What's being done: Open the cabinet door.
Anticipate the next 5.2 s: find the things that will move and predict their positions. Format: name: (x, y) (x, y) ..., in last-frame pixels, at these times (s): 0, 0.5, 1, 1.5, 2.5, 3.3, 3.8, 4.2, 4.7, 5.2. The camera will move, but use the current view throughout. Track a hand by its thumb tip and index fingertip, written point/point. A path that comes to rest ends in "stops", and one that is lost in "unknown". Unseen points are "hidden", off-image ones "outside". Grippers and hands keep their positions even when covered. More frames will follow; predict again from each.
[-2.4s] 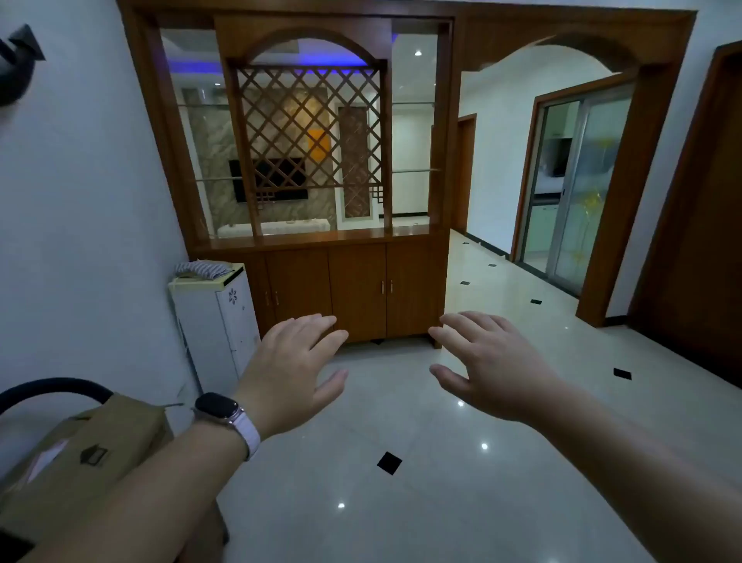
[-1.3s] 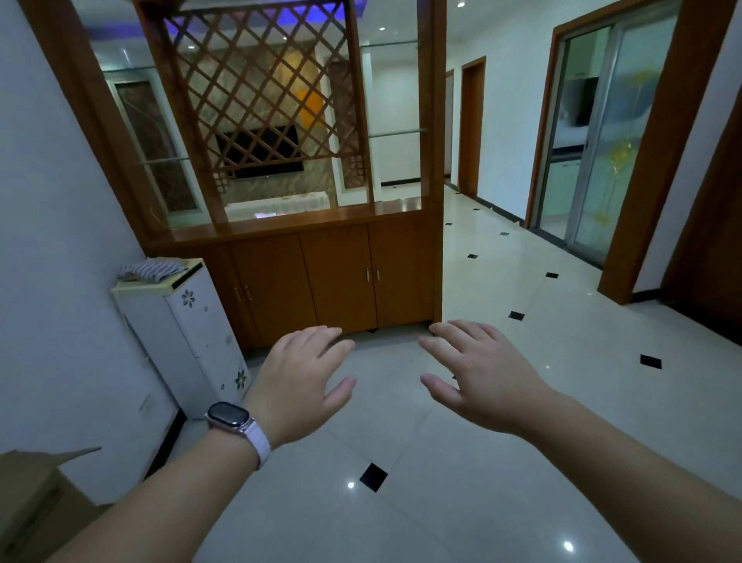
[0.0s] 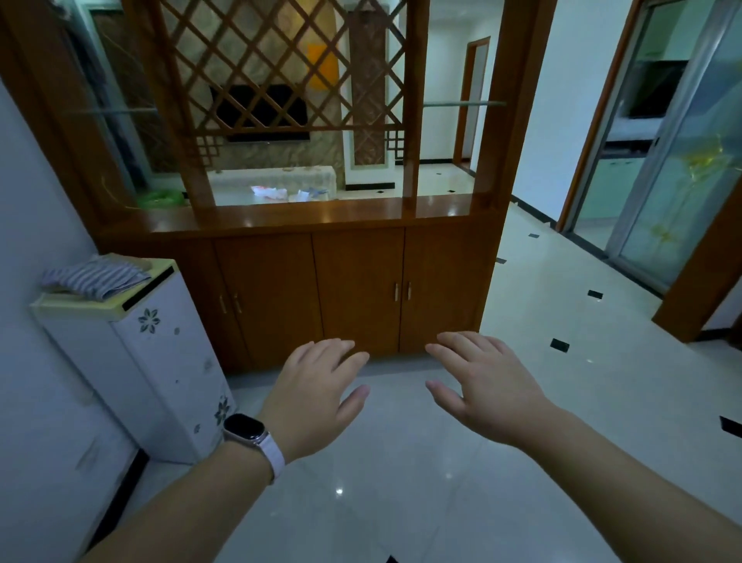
wooden cabinet door: (443, 290) (443, 290) (443, 290) (443, 290) (443, 290) (443, 290) (449, 289) (448, 288) (459, 289) (469, 294)
left hand: (364, 386)/(361, 361) (437, 291)/(430, 279) (432, 270)/(428, 263) (407, 239)/(405, 236) (410, 246)/(406, 248) (399, 281)/(395, 284) (398, 285)/(398, 286) (399, 287)/(397, 290) (399, 299)/(398, 301) (399, 311)/(394, 312)
right hand: (428, 377)/(424, 342) (484, 290)/(480, 281) (473, 264)/(471, 260) (436, 231)/(437, 229) (426, 244)/(424, 244) (411, 277)/(413, 281) (408, 284)/(407, 286) (410, 285)/(409, 287) (417, 294)/(416, 294) (430, 307)/(429, 308)

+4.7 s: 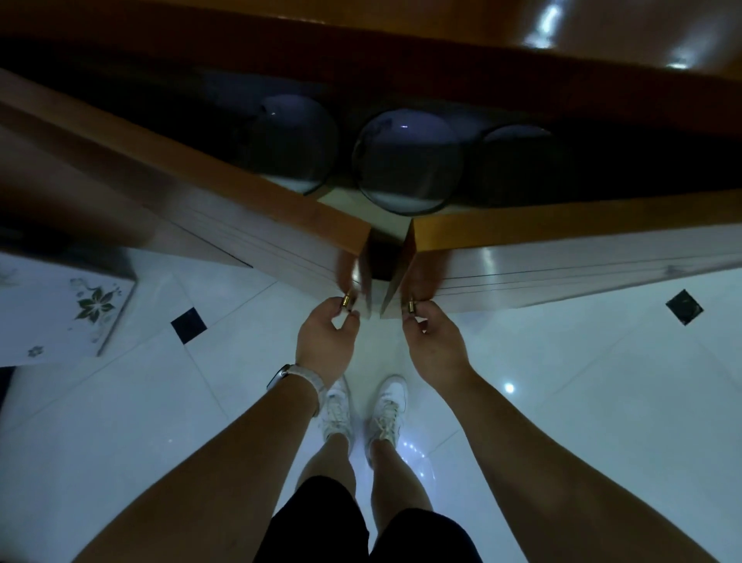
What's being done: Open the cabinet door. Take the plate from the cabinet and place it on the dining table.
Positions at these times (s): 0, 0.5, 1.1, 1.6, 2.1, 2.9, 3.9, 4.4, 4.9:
wooden cabinet door: (249, 226) (250, 244) (186, 273) (150, 282) (124, 276) (118, 270) (94, 316) stops
wooden cabinet door: (556, 261) (575, 289) (611, 320) (648, 345) (686, 351) (652, 339) stops
left hand: (353, 311)/(351, 305) (330, 366)/(321, 356) (263, 439)/(244, 422) (215, 449)/(193, 437) (234, 450)/(212, 410) (161, 472)/(136, 416) (187, 383)/(184, 325) (193, 308)/(190, 263) (203, 258)/(202, 237)
right hand: (409, 314)/(404, 315) (422, 382)/(423, 370) (430, 439)/(448, 435) (502, 501)/(525, 495) (528, 544)/(539, 526) (379, 522)/(405, 472) (295, 366)/(317, 312) (323, 278)/(342, 244) (315, 237)/(334, 208)

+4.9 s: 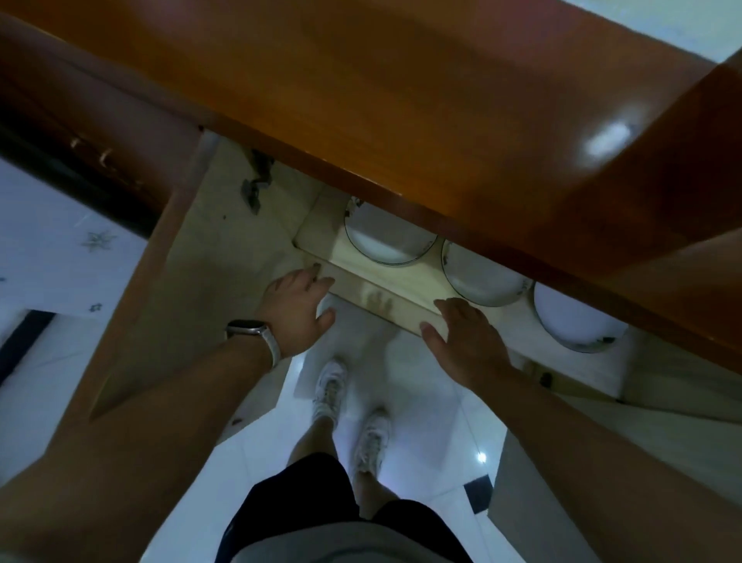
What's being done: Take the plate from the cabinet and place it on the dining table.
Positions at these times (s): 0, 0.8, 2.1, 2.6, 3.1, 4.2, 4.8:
white plate with cartoon rim: (390, 230) (388, 218) (389, 221) (391, 257) (418, 316) outside hidden
left hand: (332, 312)/(325, 288) (351, 228)/(344, 229) (348, 237)/(347, 243) (352, 272)/(348, 236) (363, 322)/(381, 276) outside unknown
right hand: (424, 323)/(438, 299) (407, 251)/(411, 262) (417, 260)/(417, 249) (431, 294)/(433, 270) (461, 359)/(472, 337) outside unknown

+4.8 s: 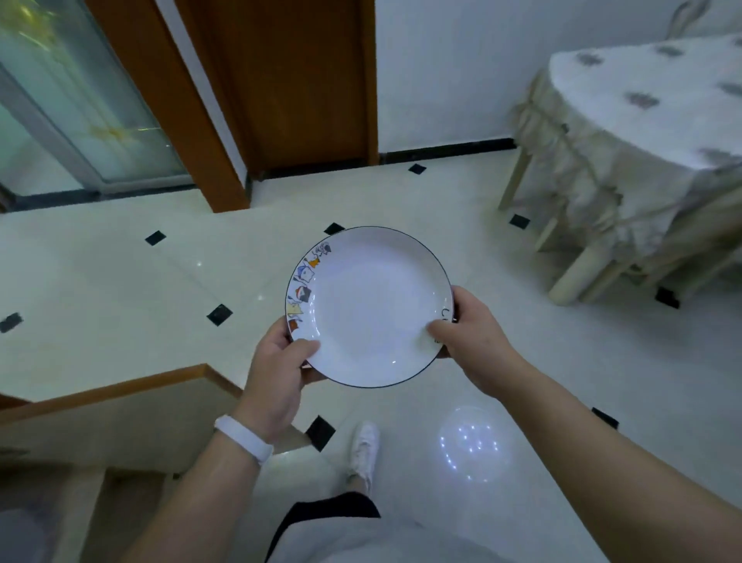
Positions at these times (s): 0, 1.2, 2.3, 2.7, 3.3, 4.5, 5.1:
white plate with cartoon rim: (369, 306) (685, 217) outside outside outside outside outside
left hand: (316, 345)/(324, 315) (607, 209)/(634, 197) outside outside outside outside outside
right hand: (434, 330)/(421, 305) (724, 271)/(741, 240) outside outside outside outside outside

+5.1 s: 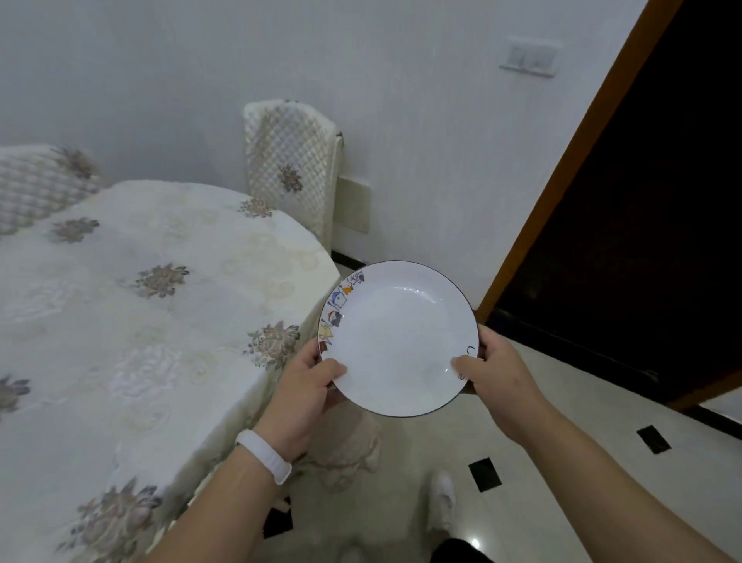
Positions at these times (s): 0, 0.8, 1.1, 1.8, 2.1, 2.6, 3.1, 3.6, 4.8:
white plate with cartoon rim: (399, 338) (399, 223) (359, 224) (226, 261) (210, 285) (212, 298) (209, 301) (211, 300) (230, 277)
left hand: (343, 371)/(353, 344) (357, 277)/(356, 254) (323, 287)/(320, 267) (212, 322)/(203, 302) (201, 343)/(189, 323) (207, 355)/(186, 345) (205, 356)/(187, 339) (203, 360)/(186, 363) (244, 498)/(195, 529)
right hand: (456, 363)/(445, 328) (423, 243)/(409, 227) (382, 243)/(367, 235) (274, 266)/(256, 259) (261, 286)/(246, 281) (258, 298)/(244, 295) (253, 305)/(238, 300) (248, 296)/(243, 293) (228, 410)/(193, 425)

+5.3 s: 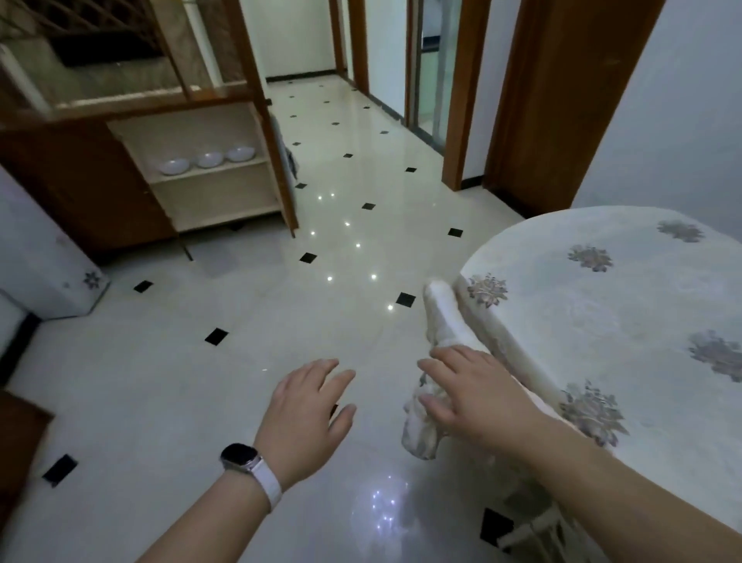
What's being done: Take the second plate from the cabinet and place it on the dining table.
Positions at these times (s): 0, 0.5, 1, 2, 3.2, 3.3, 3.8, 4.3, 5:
left hand: (347, 409)/(346, 380) (244, 377)/(243, 359) (228, 318)/(221, 307) (181, 246)/(175, 241) (127, 199)/(125, 197) (141, 188)/(139, 186) (158, 160)/(156, 158) (136, 159)/(139, 158) (131, 146)/(133, 144)
right hand: (424, 396)/(426, 371) (309, 354)/(315, 333) (279, 294)/(281, 285) (227, 232)/(227, 229) (151, 180)/(153, 182) (164, 175)/(163, 173) (175, 149)/(173, 145) (153, 147)/(158, 148) (148, 135)/(157, 137)

